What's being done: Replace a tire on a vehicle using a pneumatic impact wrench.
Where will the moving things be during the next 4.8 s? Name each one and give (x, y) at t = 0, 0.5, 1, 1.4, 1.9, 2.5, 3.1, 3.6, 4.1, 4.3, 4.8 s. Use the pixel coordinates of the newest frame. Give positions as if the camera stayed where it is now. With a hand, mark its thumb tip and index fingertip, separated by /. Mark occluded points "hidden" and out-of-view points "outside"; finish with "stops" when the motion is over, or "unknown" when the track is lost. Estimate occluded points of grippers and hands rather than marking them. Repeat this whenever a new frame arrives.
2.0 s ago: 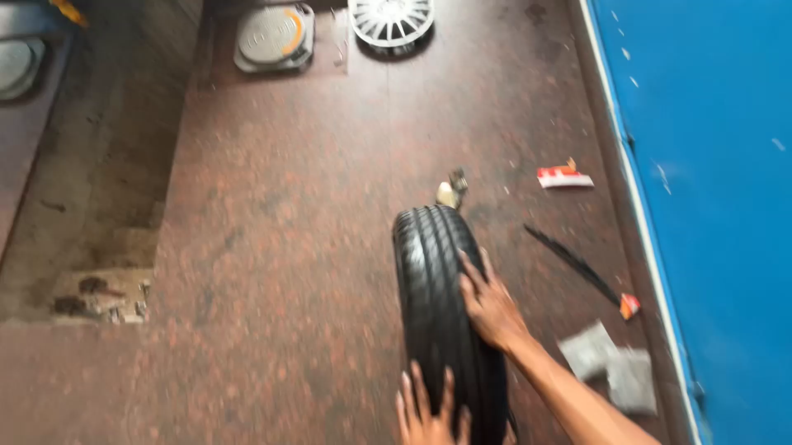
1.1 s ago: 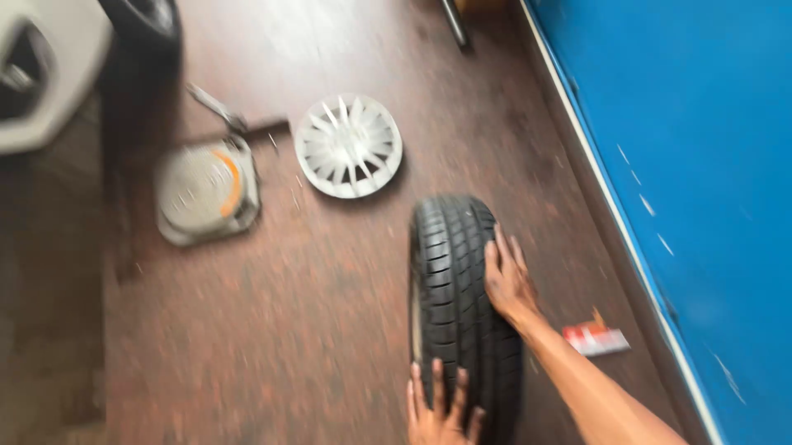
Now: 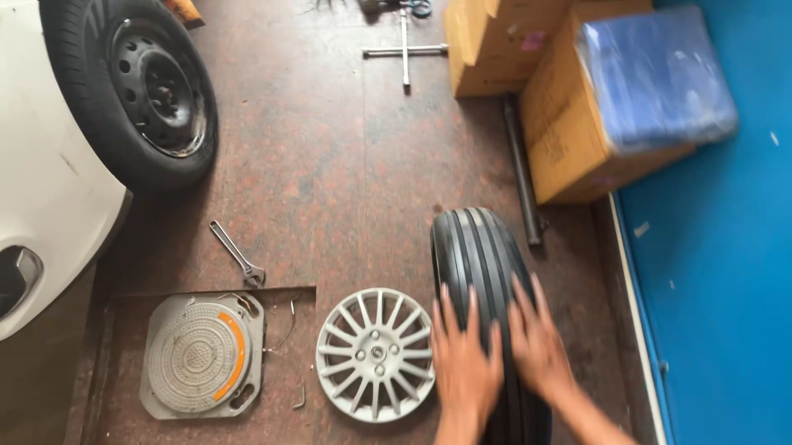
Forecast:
black tire on black steel rim: (488, 324) (441, 300) (420, 256) (314, 164) (254, 140) (239, 88) (288, 95) (312, 54) outside outside outside
left hand: (495, 327)/(471, 292) (442, 301)/(415, 277) (399, 213)/(371, 190) (279, 112)/(260, 104) (252, 135)/(225, 118) (250, 102)/(230, 77) (268, 105)/(273, 84) (303, 49)/(300, 26) outside outside outside
right hand: (516, 310)/(518, 278) (494, 378)/(495, 346) (421, 197)/(427, 167) (357, 182)/(347, 156) (290, 170)/(281, 145) (280, 119)/(283, 95) (358, 78)/(375, 81) (348, 51)/(360, 41) (370, 28)/(388, 21) outside outside

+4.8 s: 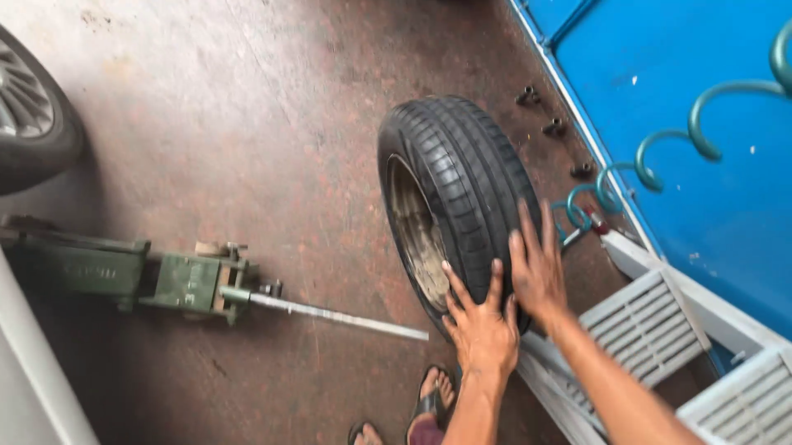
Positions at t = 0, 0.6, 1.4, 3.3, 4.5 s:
black tire on black steel rim: (460, 216) (413, 164) (313, 11) outside hidden
silver spoked hubcap: (12, 93) (12, 93) (12, 93) (12, 93) outside
left hand: (511, 299)/(497, 262) (458, 231)/(425, 208) (356, 55)/(321, 34) (208, 175)/(200, 201) outside
right hand: (512, 251)/(522, 214) (443, 150)/(437, 116) outside outside outside

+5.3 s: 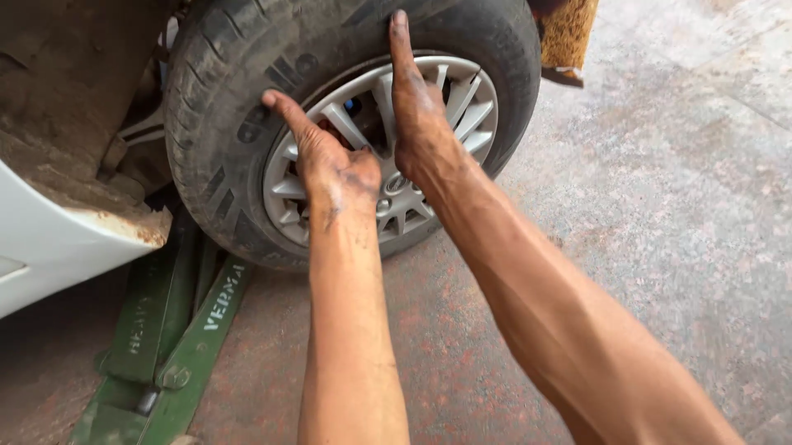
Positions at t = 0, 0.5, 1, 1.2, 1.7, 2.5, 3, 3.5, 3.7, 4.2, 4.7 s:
silver spoked hubcap: (384, 158) (444, 179) (768, 342) outside stops
left hand: (263, 107)/(316, 102) (374, 103)/(407, 120) (504, 223)/(487, 211) (371, 210)/(362, 200) (232, 177)/(179, 170) (315, 232)/(268, 214) outside unknown
right hand: (396, 30)/(343, 53) (464, 34)/(460, 76) (687, 298)/(689, 267) (633, 243)/(667, 266) (491, 19)/(523, 12) (126, 274)/(127, 245) outside unknown

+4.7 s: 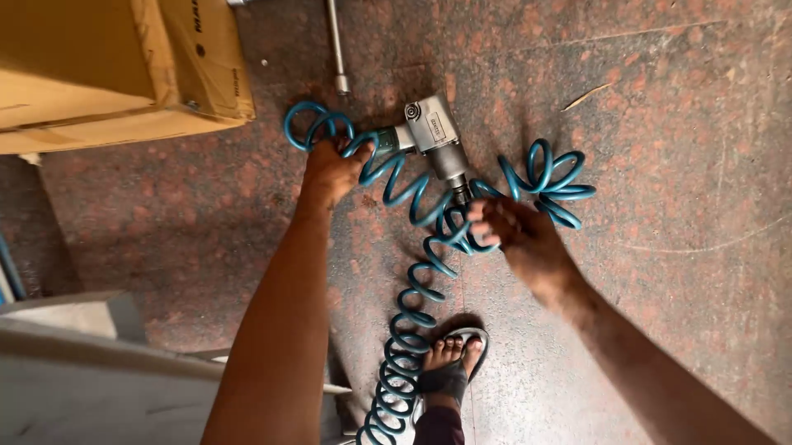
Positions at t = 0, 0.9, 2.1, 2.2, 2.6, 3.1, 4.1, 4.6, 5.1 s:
silver pneumatic impact wrench: (432, 131) (453, 269) hidden hidden hidden hidden outside outside outside
blue coiled air hose: (439, 229) (500, 392) outside outside outside outside outside outside outside
left hand: (372, 146)/(358, 150) outside unknown
right hand: (489, 209)/(471, 206) (445, 328)/(464, 319) outside unknown

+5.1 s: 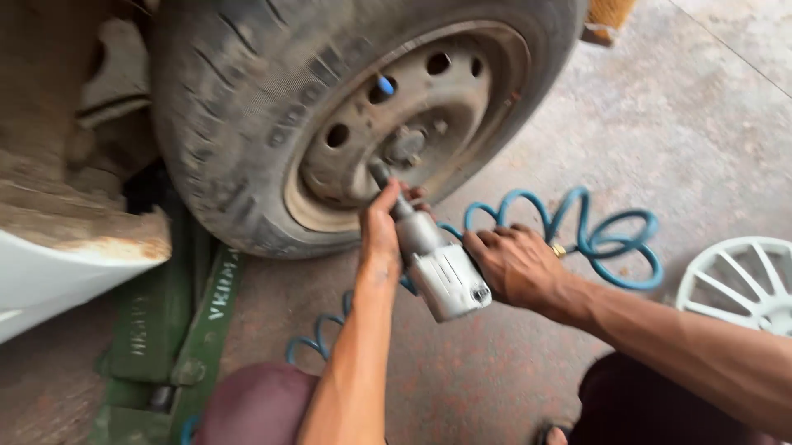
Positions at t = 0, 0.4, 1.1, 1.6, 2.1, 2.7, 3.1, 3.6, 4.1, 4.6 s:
silver pneumatic impact wrench: (436, 266) (437, 264) (437, 265) (436, 253) (454, 272) (479, 264) (471, 242) (475, 243) (473, 240) (476, 247)
blue coiled air hose: (538, 225) (534, 215) (537, 219) (528, 205) (548, 213) (576, 212) (576, 200) (571, 197) (584, 208) (586, 207)
left hand: (388, 180)/(401, 187) (368, 190)/(400, 190) (365, 184)/(394, 179) (362, 173)/(386, 163) (381, 171)/(394, 169) (394, 158)/(426, 155) (393, 139)/(425, 136) (397, 130)/(417, 136) (387, 143)/(418, 137) (396, 144)/(421, 140)
right hand: (479, 268)/(472, 244) (475, 260)/(468, 239) (475, 260)/(475, 242) (474, 253)/(477, 235) (497, 277)/(488, 241) (525, 281)/(510, 236) (525, 258)/(507, 216) (526, 254)/(503, 211) (512, 252)/(497, 212) (522, 254)/(499, 205)

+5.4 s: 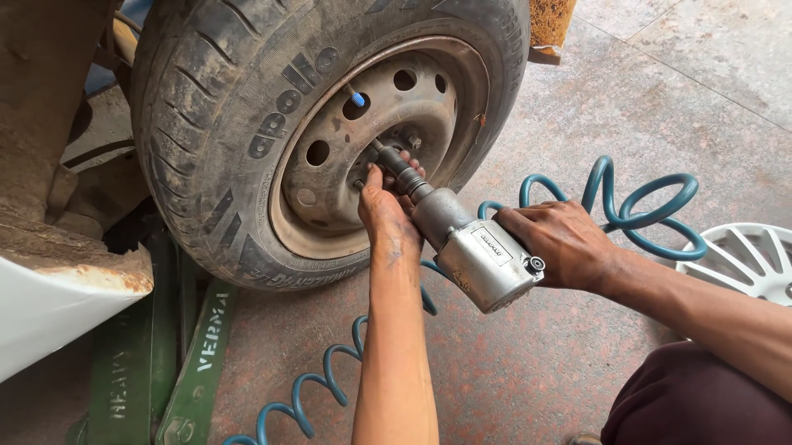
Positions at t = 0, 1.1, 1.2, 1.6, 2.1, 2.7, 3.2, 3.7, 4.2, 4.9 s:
silver pneumatic impact wrench: (470, 247) (489, 229) (493, 227) (494, 228) (494, 234) (506, 263) (503, 245) (510, 250) (475, 253) (474, 252)
blue coiled air hose: (569, 200) (566, 173) (566, 173) (555, 177) (549, 169) (564, 179) (561, 205) (563, 207) (546, 171) (536, 187)
metal lug nuts: hidden hidden hidden hidden hidden hidden (422, 240) (413, 231) (419, 218) hidden
left hand: (369, 162)/(394, 152) (414, 156)/(445, 158) (413, 156)/(442, 158) (404, 166)/(435, 158) (407, 174)/(437, 162) (401, 185)/(412, 184) (407, 206)/(424, 220) (402, 210)/(412, 216) (400, 195)/(426, 188) (391, 191)/(415, 185)
right hand: (513, 267)/(494, 223) (535, 231)/(512, 199) (539, 234)/(517, 204) (527, 226)/(512, 207) (531, 225)/(505, 190) (549, 251)/(506, 205) (535, 268)/(507, 219) (552, 278)/(517, 222) (513, 236)/(498, 217) (514, 236)/(500, 227)

